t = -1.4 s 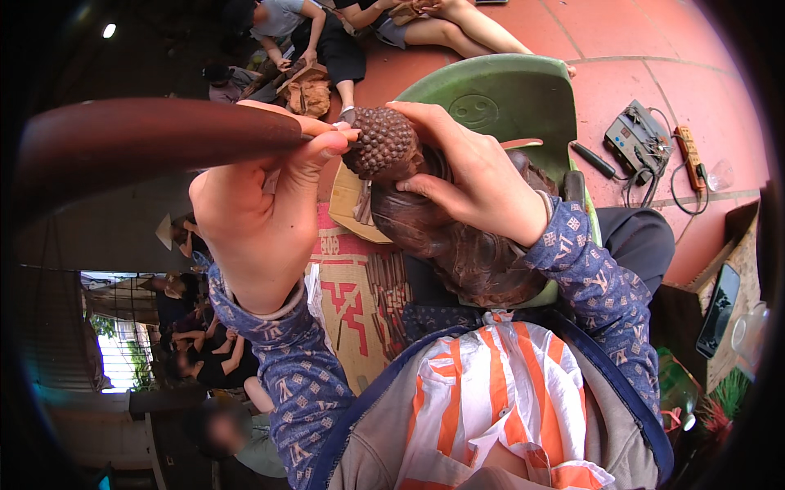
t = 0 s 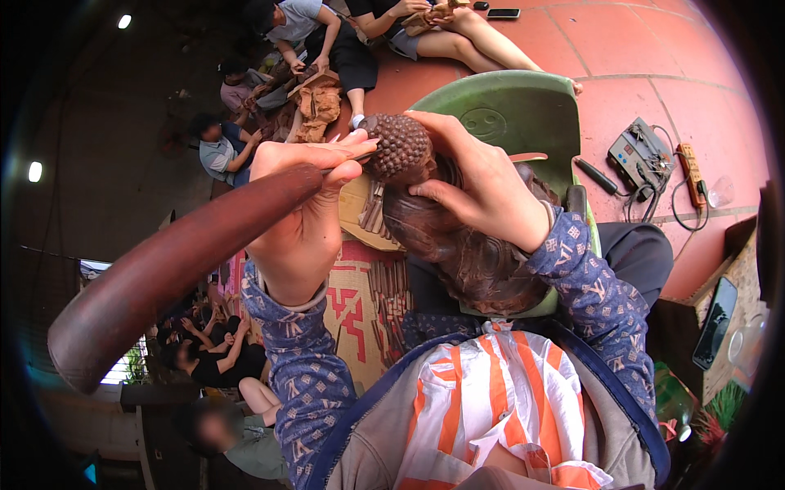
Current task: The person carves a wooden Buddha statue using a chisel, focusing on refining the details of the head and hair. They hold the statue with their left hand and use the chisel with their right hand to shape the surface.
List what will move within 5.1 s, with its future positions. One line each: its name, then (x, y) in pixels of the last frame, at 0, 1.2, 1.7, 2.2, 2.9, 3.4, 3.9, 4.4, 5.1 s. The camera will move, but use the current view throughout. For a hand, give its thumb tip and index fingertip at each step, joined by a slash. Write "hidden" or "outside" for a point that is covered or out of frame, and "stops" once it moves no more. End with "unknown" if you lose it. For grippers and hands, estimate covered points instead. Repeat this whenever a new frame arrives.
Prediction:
dark wooden Buddha statue: (451, 233) (428, 223) (428, 223) (457, 216) (454, 215) (452, 214) (455, 215) (453, 216) (445, 212)
chisel with dark wooden handle: (239, 218) (507, 292) (536, 266) (536, 187) (533, 170) (537, 186) (534, 164) (498, 273) (467, 275)
left hand: (355, 160)/(351, 149) (442, 316)/(440, 301) (427, 264)/(399, 235) (465, 246)/(405, 181) (460, 240)/(405, 181) (454, 238)/(403, 181) (454, 239)/(405, 182) (455, 236)/(407, 183) (457, 236)/(412, 179)
right hand: (422, 188)/(418, 114) (471, 323)/(469, 293) (506, 274)/(496, 265) (519, 211)/(519, 208) (510, 191)/(526, 192) (499, 213)/(522, 199) (544, 210)/(532, 168) (453, 279)/(466, 245) (428, 260)/(453, 248)

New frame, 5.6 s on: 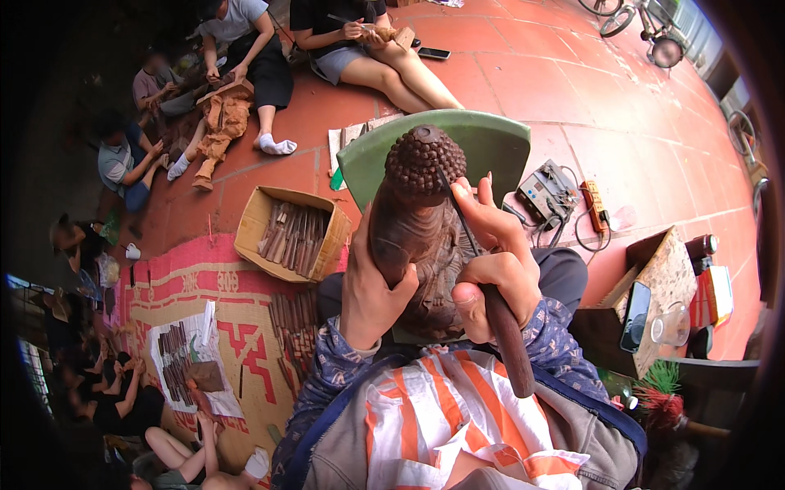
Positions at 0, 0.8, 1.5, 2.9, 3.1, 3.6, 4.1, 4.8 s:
chisel with dark wooden handle: (488, 292) (503, 278) (526, 303) (577, 153) (578, 155) (581, 141) (598, 125) (543, 90)
right hand: (449, 302)/(460, 272) (516, 312)/(459, 256) (500, 371)/(482, 293) (513, 154)/(511, 154) (509, 154)/(511, 154) (517, 149)/(519, 152) (515, 138)/(517, 127) (467, 151)/(478, 139)

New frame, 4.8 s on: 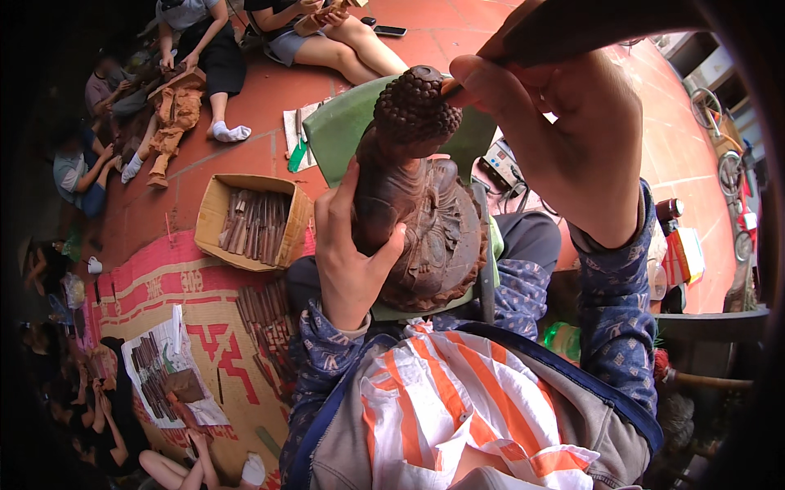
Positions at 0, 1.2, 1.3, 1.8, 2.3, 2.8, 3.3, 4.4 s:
dark wooden Buddha statue: (417, 206) (421, 208) (418, 205) (419, 206) (424, 204) (418, 192) (447, 202) (442, 205)
chisel with dark wooden handle: (558, 31) (608, 107) (606, 107) (606, 128) (604, 148) (514, 275) (542, 182) (543, 195)
left hand: (396, 228)/(354, 165) (397, 226)/(356, 162) (395, 228)/(352, 165) (396, 228)/(353, 164) (409, 242)/(351, 177) (400, 249)/(372, 252) (481, 181)/(381, 49) (471, 142)/(402, 78)
right hand: (478, 85)/(491, 73) (510, 115)/(527, 112) (505, 108)/(527, 106) (488, 120)/(509, 113) (524, 195)/(533, 181) (473, 305)/(469, 277) (552, 169)/(513, 194) (526, 178)/(493, 187)

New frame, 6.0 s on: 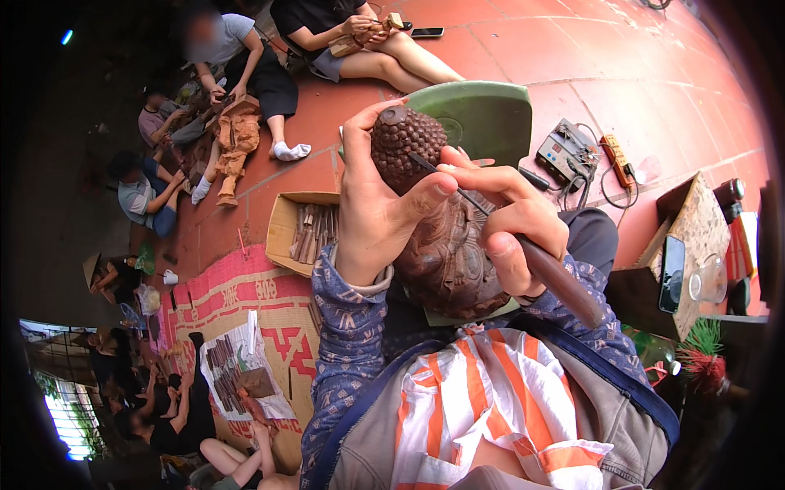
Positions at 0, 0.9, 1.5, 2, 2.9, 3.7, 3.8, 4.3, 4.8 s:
chisel with dark wooden handle: (518, 243) (508, 257) (503, 247) (510, 242) (516, 234) (511, 222) (511, 225) (515, 246) (496, 272)
left hand: (468, 186)/(395, 103) (469, 196)/(394, 101) (463, 198)/(391, 102) (464, 191)/(392, 100) (467, 192)/(392, 104) (454, 181)/(388, 111) (452, 180)/(387, 111) (455, 195)/(391, 106) (439, 195)/(388, 109)
right hand: (485, 244)/(478, 233) (465, 269)/(473, 250) (467, 268)/(470, 244) (485, 256)/(477, 239) (501, 237)/(486, 243) (497, 225)/(485, 237) (491, 227)/(481, 236) (493, 261)/(489, 247) (438, 270)/(459, 256)

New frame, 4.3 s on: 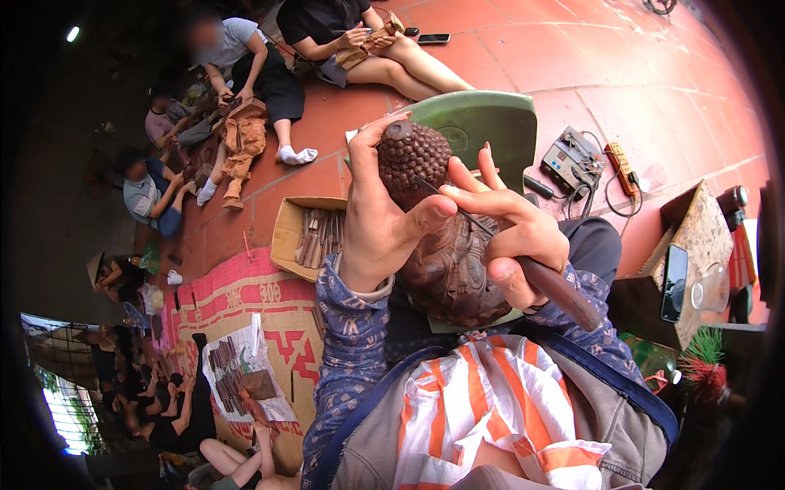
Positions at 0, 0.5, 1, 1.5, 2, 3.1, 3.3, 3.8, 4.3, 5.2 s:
dark wooden Buddha statue: (446, 243) (434, 245) (433, 247) (443, 248) (449, 245) (423, 240) (421, 238) (418, 241) (422, 242) (431, 244)
chisel with dark wooden handle: (518, 257) (498, 283) (493, 280) (521, 283) (537, 272) (486, 283) (477, 274) (479, 288) (480, 283) (507, 279)
left hand: (460, 208)/(398, 117) (445, 207)/(396, 120) (447, 198)/(396, 118) (448, 205)/(397, 113) (473, 213)/(417, 105) (453, 211)/(427, 109) (452, 202)/(424, 108) (451, 205)/(425, 107) (457, 202)/(424, 106) (463, 201)/(425, 108)
right hand: (497, 272)/(493, 257) (442, 280)/(464, 266) (433, 270)/(455, 259) (497, 290)/(490, 259) (512, 308)/(506, 247) (452, 269)/(459, 266) (451, 263)/(457, 264) (444, 270)/(452, 267) (442, 277)/(454, 268) (485, 269)/(483, 261)

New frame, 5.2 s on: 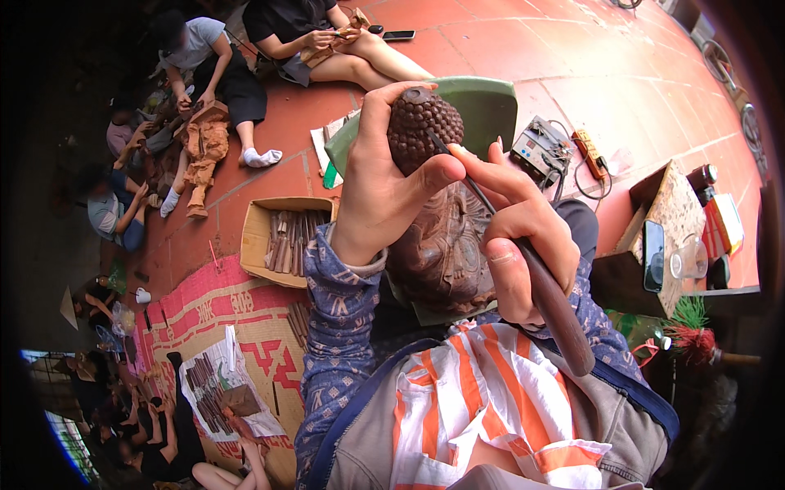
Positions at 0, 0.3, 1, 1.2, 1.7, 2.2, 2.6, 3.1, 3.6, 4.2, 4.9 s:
chisel with dark wooden handle: (521, 251) (564, 241) (480, 253) (472, 253) (463, 247) (460, 252) (460, 260) (463, 263) (469, 262) (487, 259) (511, 249)
left hand: (475, 173)/(421, 86) (473, 180)/(417, 87) (467, 176)/(414, 83) (468, 173)/(415, 83) (466, 170)/(415, 85) (462, 173)/(415, 86) (460, 174)/(414, 87) (457, 172)/(415, 88) (466, 167)/(417, 87) (461, 182)/(409, 83) (474, 169)/(409, 87)
right hand: (500, 243)/(492, 236) (552, 270)/(530, 231) (443, 250)/(463, 237) (435, 246)/(454, 235) (422, 237)/(441, 227) (418, 249)/(441, 235) (417, 251)/(439, 241) (420, 254)/(439, 244) (422, 250)/(441, 238) (442, 256)/(455, 243) (464, 240)/(469, 230)

